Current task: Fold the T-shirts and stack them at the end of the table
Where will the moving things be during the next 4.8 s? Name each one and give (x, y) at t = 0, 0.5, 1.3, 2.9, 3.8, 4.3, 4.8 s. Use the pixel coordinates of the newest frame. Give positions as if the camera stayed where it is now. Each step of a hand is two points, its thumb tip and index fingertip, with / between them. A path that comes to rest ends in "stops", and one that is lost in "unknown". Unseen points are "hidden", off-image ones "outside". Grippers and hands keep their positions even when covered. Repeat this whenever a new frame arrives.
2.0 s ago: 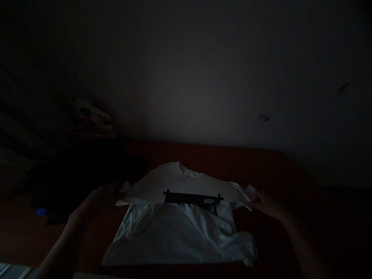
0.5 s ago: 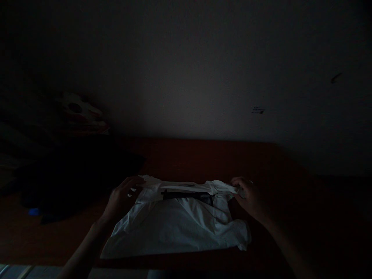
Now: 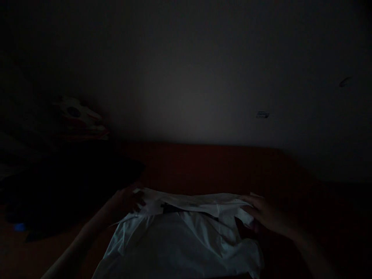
white T-shirt with dark print: (181, 229) (183, 208) (185, 205) (184, 200) (186, 203) (187, 213) (187, 211)
left hand: (143, 192)/(144, 193) (169, 170)/(168, 163) (164, 184)/(168, 178) (150, 170)/(150, 165) (129, 207)/(131, 206) unknown
right hand: (241, 204)/(232, 203) (212, 175)/(214, 166) (233, 192)/(229, 185) (236, 188)/(237, 181) (253, 231)/(251, 225) (247, 222)/(246, 228) (242, 175)/(251, 180)

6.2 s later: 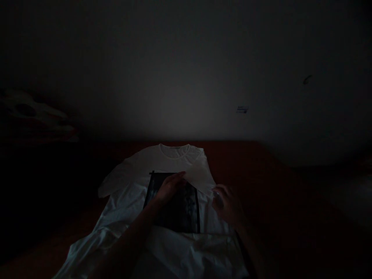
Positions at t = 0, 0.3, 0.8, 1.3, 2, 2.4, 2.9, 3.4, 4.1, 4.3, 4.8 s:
right hand: (216, 198)/(212, 190) (218, 196)/(214, 195) (203, 171)/(198, 165) (195, 160)/(199, 155) (190, 170)/(192, 165) stops

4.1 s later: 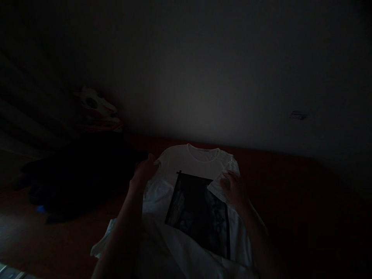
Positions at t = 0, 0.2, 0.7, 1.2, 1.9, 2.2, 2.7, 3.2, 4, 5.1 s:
white T-shirt with dark print: (193, 212) (192, 212) (192, 212) (194, 210) (194, 210) (194, 211) (194, 209) (195, 208) (193, 210) (195, 223)
left hand: (157, 163)/(153, 161) (154, 167)/(147, 165) (178, 166)/(178, 158) (177, 155)/(175, 154) (164, 187)/(168, 175) (153, 193)/(159, 185) (180, 161)/(182, 157) unknown
right hand: (221, 179)/(222, 174) (221, 180)/(222, 174) (222, 179)/(222, 174) (222, 179)/(221, 174) (220, 179)/(221, 174) (220, 179)/(221, 174) (222, 179)/(222, 174) (221, 178)/(222, 173) (215, 181)/(221, 170) outside/(256, 266)

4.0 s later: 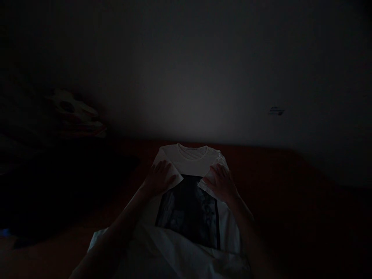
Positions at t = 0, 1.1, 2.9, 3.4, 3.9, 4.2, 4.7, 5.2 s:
white T-shirt with dark print: (185, 211) (187, 224) (184, 204) (185, 210) (185, 234) (185, 229) (185, 235) (194, 225)
left hand: (172, 177)/(171, 166) (115, 243)/(119, 223) (114, 240)/(112, 235) (100, 241)/(98, 241) (117, 199)/(118, 197) (140, 185)/(136, 183) (134, 186)/(132, 182) (134, 171)/(133, 166)
right hand: (205, 179)/(210, 167) outside/(245, 256) (260, 252)/(259, 247) (282, 273)/(275, 262) (265, 248)/(263, 251) (238, 190)/(240, 191) (253, 202)/(258, 204) (284, 202)/(281, 200)

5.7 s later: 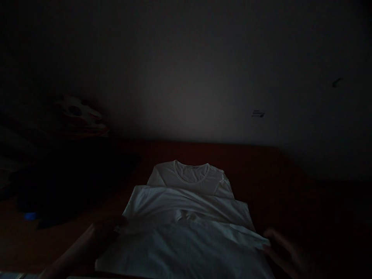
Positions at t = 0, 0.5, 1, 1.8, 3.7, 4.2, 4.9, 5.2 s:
white T-shirt with dark print: (186, 221) (186, 217) (188, 214) (190, 207) (190, 193) (205, 186) (218, 198) (219, 199)
left hand: (117, 230)/(126, 223) (149, 163)/(145, 166) (152, 156)/(151, 155) (170, 180)/(166, 169) (126, 170)/(132, 171) (132, 170)/(135, 172) (153, 179)/(153, 180) (172, 178)/(173, 176)
right hand: (263, 242)/(260, 237) (237, 173)/(240, 176) (235, 164)/(236, 165) (215, 181)/(217, 171) (191, 199)/(181, 179) (189, 180)/(191, 167) (196, 178)/(204, 168) (201, 176)/(209, 167)

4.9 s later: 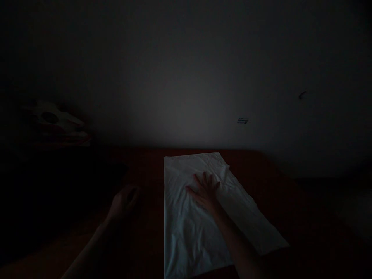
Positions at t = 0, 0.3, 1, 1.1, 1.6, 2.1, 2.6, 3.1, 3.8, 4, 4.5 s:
white T-shirt with dark print: (209, 205) (209, 207) (210, 201) (211, 200) (218, 201) (218, 198) (219, 200) (164, 196) stops
black T-shirt: (46, 192) (46, 192) (46, 192) (46, 192) (46, 192) (46, 192) (46, 192) (46, 192) (46, 192) (46, 192) (50, 200)
left hand: (141, 190)/(140, 191) (161, 188)/(163, 185) (151, 194)/(154, 191) (152, 194)/(155, 191) (151, 194)/(154, 192) (149, 199)/(152, 195) (149, 197)/(152, 196) (135, 188)/(137, 187) (134, 196)/(135, 191) (93, 194)/(99, 186) (53, 194)/(56, 186)
right hand: (186, 186)/(195, 174) (191, 183)/(200, 173) (206, 184)/(214, 177) (208, 183)/(217, 177) (212, 183)/(223, 178) (210, 181)/(220, 175) (214, 183)/(223, 177) (171, 186)/(173, 188) (170, 194)/(175, 191) stops

